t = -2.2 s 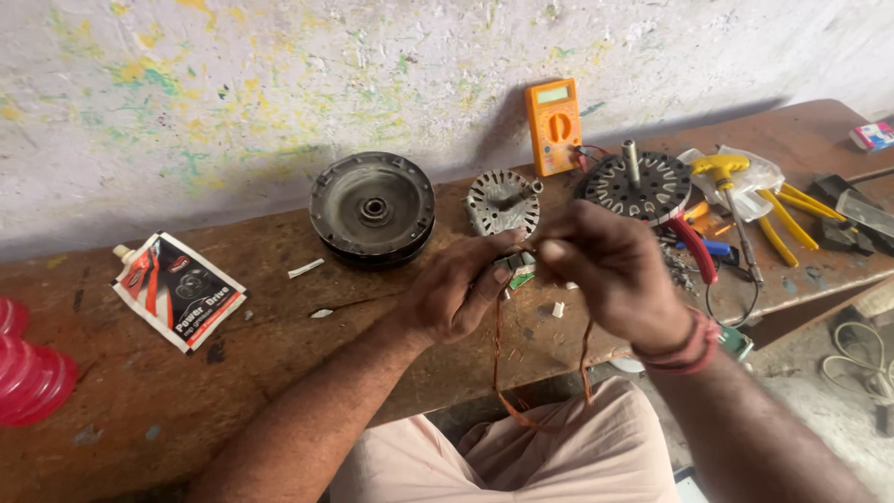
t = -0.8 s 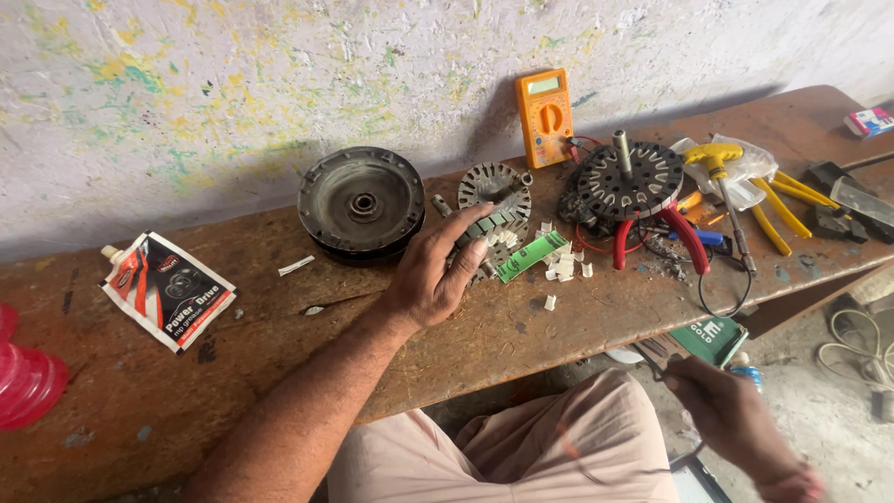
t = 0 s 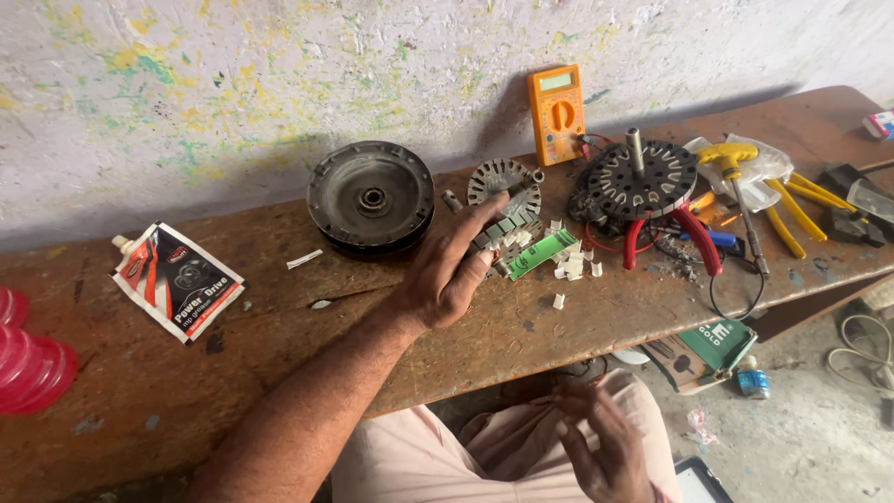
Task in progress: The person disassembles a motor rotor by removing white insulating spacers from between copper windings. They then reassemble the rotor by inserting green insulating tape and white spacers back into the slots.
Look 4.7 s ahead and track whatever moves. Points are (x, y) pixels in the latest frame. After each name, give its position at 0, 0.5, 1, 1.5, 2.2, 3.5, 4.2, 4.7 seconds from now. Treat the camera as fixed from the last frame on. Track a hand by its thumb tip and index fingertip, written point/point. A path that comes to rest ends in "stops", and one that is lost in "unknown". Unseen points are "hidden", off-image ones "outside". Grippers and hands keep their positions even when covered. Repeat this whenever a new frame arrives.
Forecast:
slotted metal motor core with copper windings: (501, 232) (501, 237) (499, 245) (497, 247) (487, 256) (495, 241) stops
red-handled pliers: (666, 225) (666, 225) (666, 225) (666, 225) (666, 225) (782, 225) (564, 263) (559, 259)
left hand: (484, 251)/(496, 198) (495, 269)/(500, 207) (503, 264)/(486, 219) (487, 240)/(486, 233) (476, 240)/(479, 236) (502, 254)/(493, 221) stops
right hand: (562, 425)/(584, 387) (532, 231)/(527, 199) (534, 246)/(526, 238) (531, 242)/(521, 230) (579, 235)/(587, 223) (771, 257)/(746, 211) (593, 305)/(571, 264) (599, 296)/(577, 258)

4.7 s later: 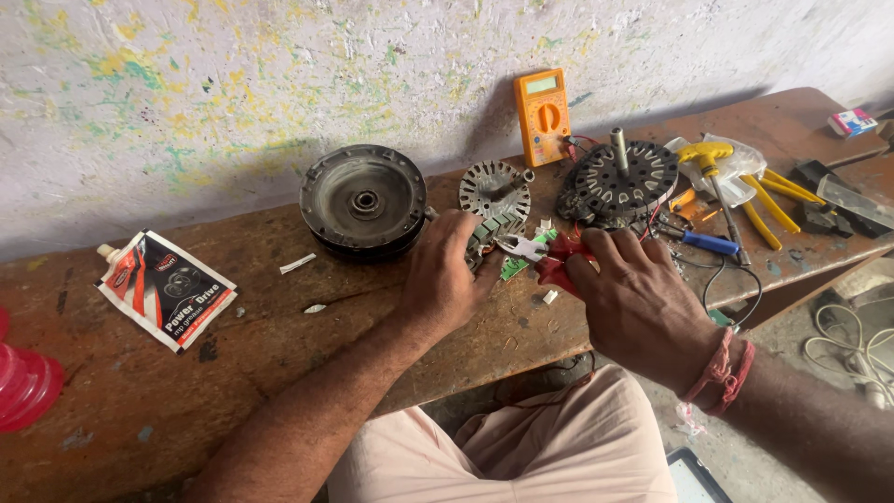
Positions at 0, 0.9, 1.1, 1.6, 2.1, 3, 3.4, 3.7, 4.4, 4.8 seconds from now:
red-handled pliers: (550, 257) (666, 255) (686, 267) (569, 288) (542, 255) (694, 256) (698, 240) (685, 252) stops
left hand: (497, 257)/(482, 225) (502, 255)/(478, 225) (489, 255)/(476, 220) (488, 254)/(478, 225) (500, 256)/(481, 226) (500, 254)/(479, 228) (478, 233)/(475, 213) (466, 223)/(474, 212) (471, 229)/(475, 215) (476, 229)/(479, 215)
right hand: (590, 294)/(567, 257) (642, 289)/(649, 270) (669, 298)/(652, 277) (597, 330)/(568, 290) (591, 293)/(560, 253) (658, 280)/(683, 279) (699, 272)/(703, 258) (628, 239)/(638, 221) (489, 241)/(496, 226) (495, 245)/(504, 238)

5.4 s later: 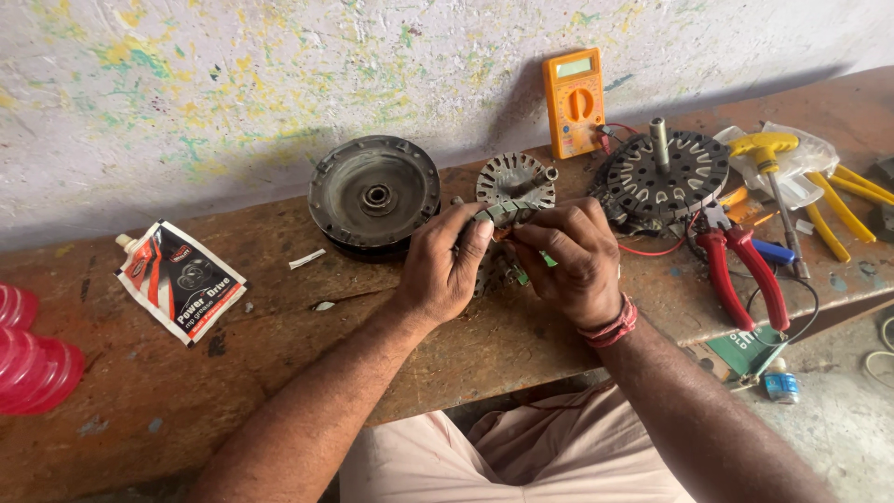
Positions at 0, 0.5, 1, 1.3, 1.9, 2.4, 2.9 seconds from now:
slotted metal motor core with copper windings: (504, 224) (512, 230) (513, 235) stops
left hand: (486, 226)/(493, 211) (501, 232)/(501, 216) (491, 231)/(490, 216) (507, 248)/(502, 225) stops
right hand: (512, 243)/(520, 231) (531, 257)/(540, 253) (554, 247)/(548, 256) (541, 249)/(525, 272) (553, 254)/(539, 264) (531, 267)/(529, 274) (551, 265)/(552, 265)

